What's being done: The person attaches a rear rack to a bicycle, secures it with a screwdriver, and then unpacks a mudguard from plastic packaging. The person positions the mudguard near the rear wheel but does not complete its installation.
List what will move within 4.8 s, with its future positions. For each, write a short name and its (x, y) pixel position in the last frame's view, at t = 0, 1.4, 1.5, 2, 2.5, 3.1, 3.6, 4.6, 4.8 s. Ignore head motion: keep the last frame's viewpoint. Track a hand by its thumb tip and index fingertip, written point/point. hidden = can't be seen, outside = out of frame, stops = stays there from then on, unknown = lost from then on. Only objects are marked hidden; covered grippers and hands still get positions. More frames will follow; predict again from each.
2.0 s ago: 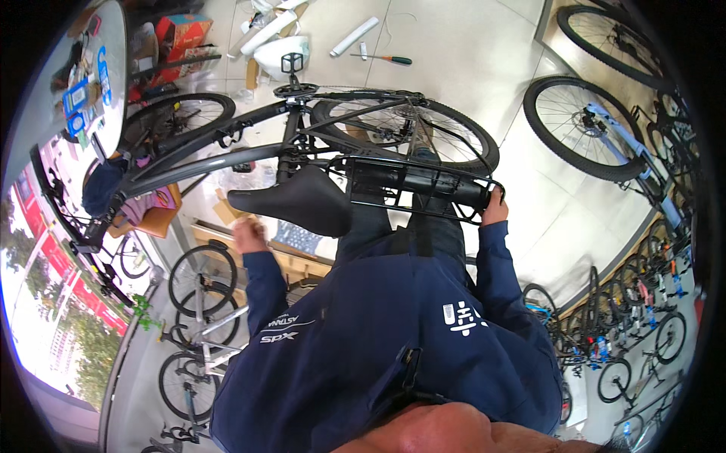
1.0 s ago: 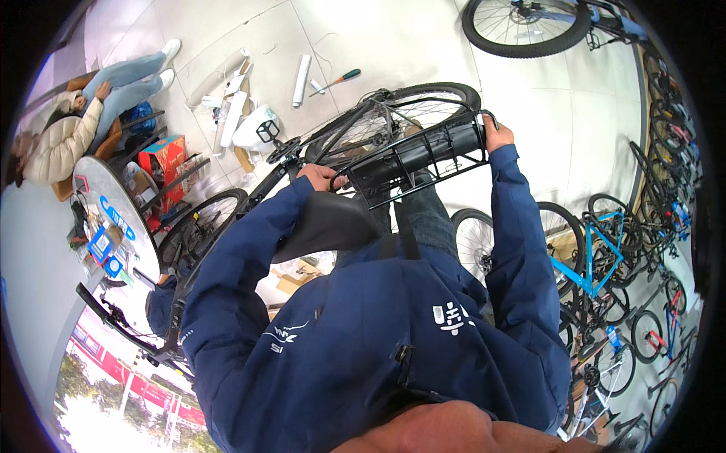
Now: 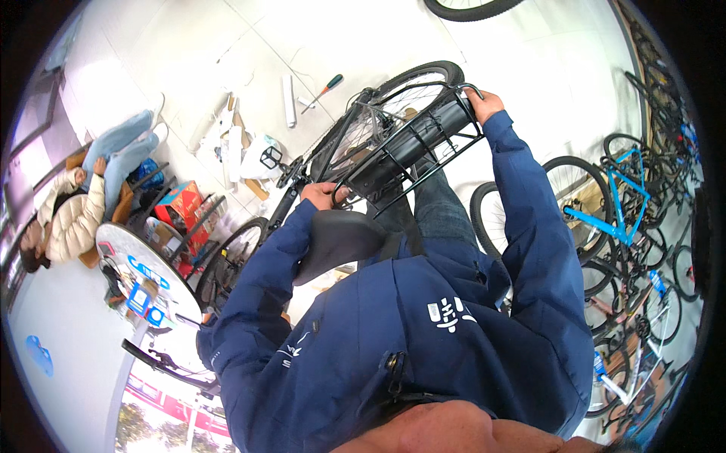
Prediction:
left hand: (347, 190)/(342, 193) (342, 189)/(340, 194) (341, 189)/(339, 194) (342, 192)/(341, 192) (328, 208)/(326, 206) (324, 213)/(322, 210) (291, 205)/(288, 197) (454, 244)/(451, 246) (440, 243)/(441, 240)
right hand: (465, 87)/(466, 97) (457, 84)/(459, 92) (457, 84)/(458, 92) (459, 84)/(459, 93) (466, 86)/(466, 94) (469, 86)/(470, 96) (468, 96)/(470, 95) (491, 100)/(490, 101) (486, 100)/(488, 101)

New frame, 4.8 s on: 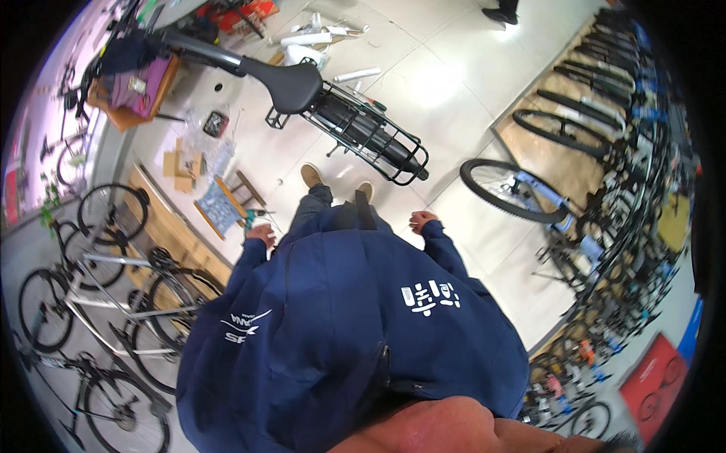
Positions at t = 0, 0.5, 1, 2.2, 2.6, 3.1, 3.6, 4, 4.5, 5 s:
black metal rear rack: (369, 133) (369, 133) (369, 133) (366, 132) (364, 129) (365, 131) (363, 134) (360, 131) (363, 126) (361, 119)
left hand: (270, 224)/(272, 225) (290, 213)/(289, 223) (376, 255)/(379, 262) (368, 170)/(391, 174) (373, 172)/(396, 175) (368, 170)/(392, 175) (315, 143)/(320, 136) (316, 131)/(316, 125) (313, 132)/(311, 129) (307, 142)/(311, 135)
right hand: (410, 213)/(411, 215) (429, 194)/(428, 197) (482, 162)/(484, 166) (407, 176)/(394, 159) (405, 181)/(394, 165) (418, 162)/(410, 155) (406, 133)/(410, 144) (407, 137)/(415, 148) (403, 142)/(413, 151) (403, 147)/(412, 154)

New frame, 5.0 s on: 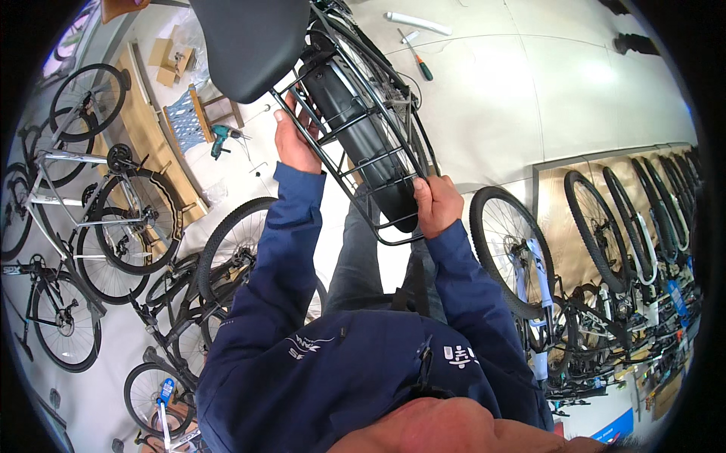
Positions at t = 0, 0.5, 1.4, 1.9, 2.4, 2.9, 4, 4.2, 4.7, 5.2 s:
black metal rear rack: (357, 147) (352, 147) (356, 147) (353, 147) (354, 148) (362, 151) (376, 130) (372, 147) (356, 138) (356, 138)
left hand: (279, 112)/(296, 96) (305, 139)/(304, 133) (283, 111)/(308, 127) (288, 104)/(311, 123) (291, 107)/(315, 124) (339, 202)/(340, 205) (264, 218)/(263, 219) (209, 165)/(208, 164) outside outside
right hand: (415, 181)/(423, 194) (412, 189)/(419, 193) (420, 184)/(426, 197) (423, 180)/(427, 195) (424, 179)/(429, 191) (445, 170)/(443, 185) (444, 140)/(449, 144) (443, 148)/(451, 145) (457, 144)/(451, 150) (446, 106)/(450, 108)

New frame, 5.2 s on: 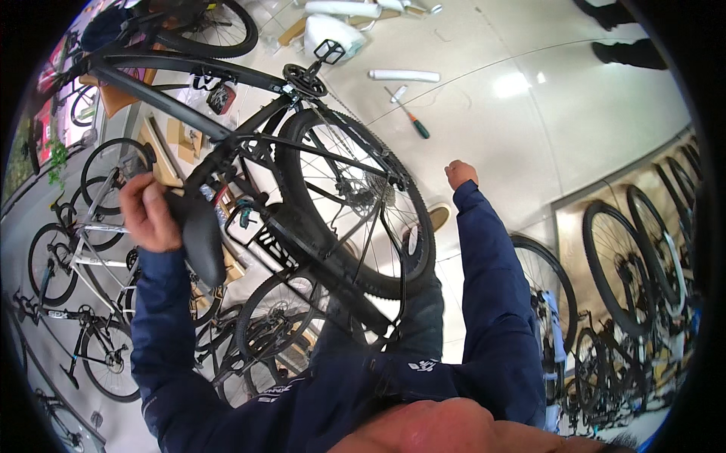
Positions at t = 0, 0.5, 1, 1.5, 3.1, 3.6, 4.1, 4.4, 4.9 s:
black metal rear rack: (318, 277) (318, 277) (318, 277) (331, 286) hidden hidden hidden (323, 270) (340, 280)
orange and green screwdriver: (412, 117) (412, 118) (448, 179) (370, 355) hidden hidden hidden (202, 337) (277, 275)
small metal wrench: hidden hidden hidden hidden hidden hidden hidden (225, 74) (233, 230)
left hand: (148, 188)/(147, 175) (116, 223)/(123, 205) (154, 186)/(152, 175) (200, 245)/(189, 238) (220, 99)/(221, 98) (230, 90)/(230, 90) (223, 94)/(220, 88) (215, 84)/(219, 77) (224, 223)/(231, 223)
right hand: (445, 167)/(450, 167) (417, 139)/(419, 135) (451, 180)/(458, 182) (388, 321)/(396, 307) unknown

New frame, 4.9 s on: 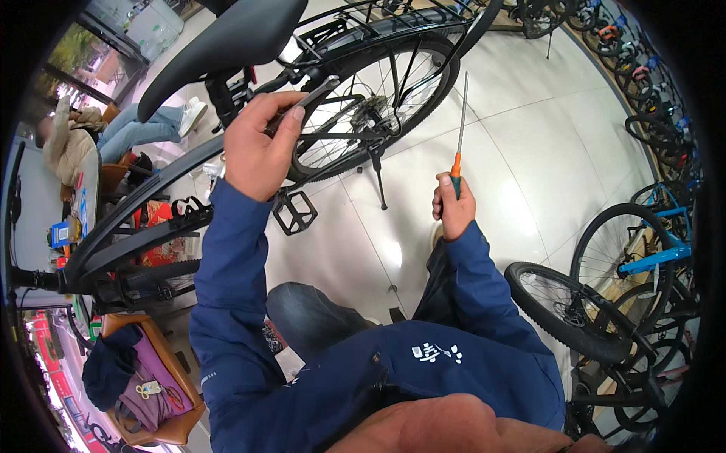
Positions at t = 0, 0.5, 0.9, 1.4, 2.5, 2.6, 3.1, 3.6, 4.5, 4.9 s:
black metal rear rack: (386, 25) (386, 25) (386, 25) (400, 26) (397, 31) (397, 29) (399, 27) (398, 31) stops
orange and green screwdriver: (457, 164) (437, 168) (439, 190) (421, 164) (418, 165) (419, 164) (417, 163) (419, 160) stops
small metal wrench: (309, 97) outside (324, 33) hidden hidden hidden hidden hidden hidden hidden
left hand: (297, 113)/(300, 101) (307, 3)/outside (309, 43)/(306, 49) (331, 65)/(328, 71) (328, 67)/(329, 77) (328, 65)/(330, 75) (331, 62)/(333, 73) (331, 66)/(333, 76) (329, 70)/(328, 81) (328, 76)/(316, 80)
right hand: (441, 177)/(436, 182) (431, 181)/(441, 175) (446, 208)/(451, 194) (427, 181)/(434, 172) (427, 183)/(434, 171) (427, 182)/(434, 169) (427, 181)/(433, 167) (430, 179)/(436, 165) (432, 177)/(438, 163) (428, 175)/(438, 159)

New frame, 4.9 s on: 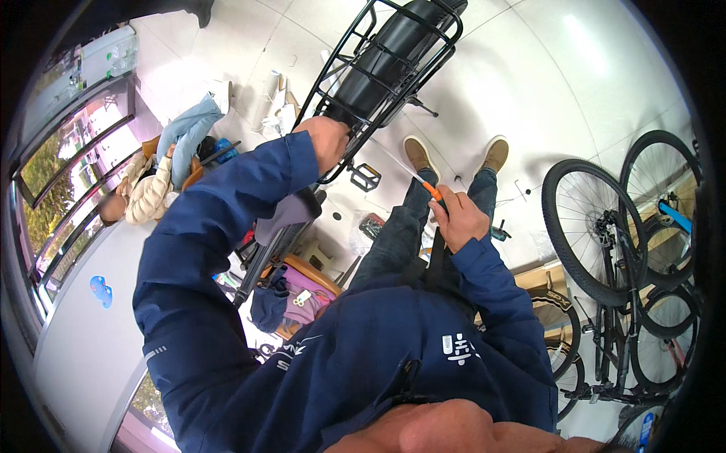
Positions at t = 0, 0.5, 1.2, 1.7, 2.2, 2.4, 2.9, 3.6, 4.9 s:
black metal rear rack: (382, 67) (383, 67) (381, 73) (382, 73) (382, 76) (382, 78) (382, 76) (377, 72) (359, 70)
left hand: (345, 139)/(337, 140) (344, 144)/(338, 144) (344, 148)/(335, 152) (347, 148)/(337, 151) (349, 153)/(338, 154) (349, 157)/(341, 154) (347, 155)/(341, 151) (348, 152)/(332, 151) (317, 168)/(313, 158)
right hand: (435, 206)/(443, 188) (440, 197)/(435, 202) (437, 202)/(441, 191) (435, 211)/(441, 200) (434, 211)/(442, 192) (433, 205)/(434, 197) (437, 206)/(441, 196) (433, 206)/(440, 193) (429, 201)/(434, 187)

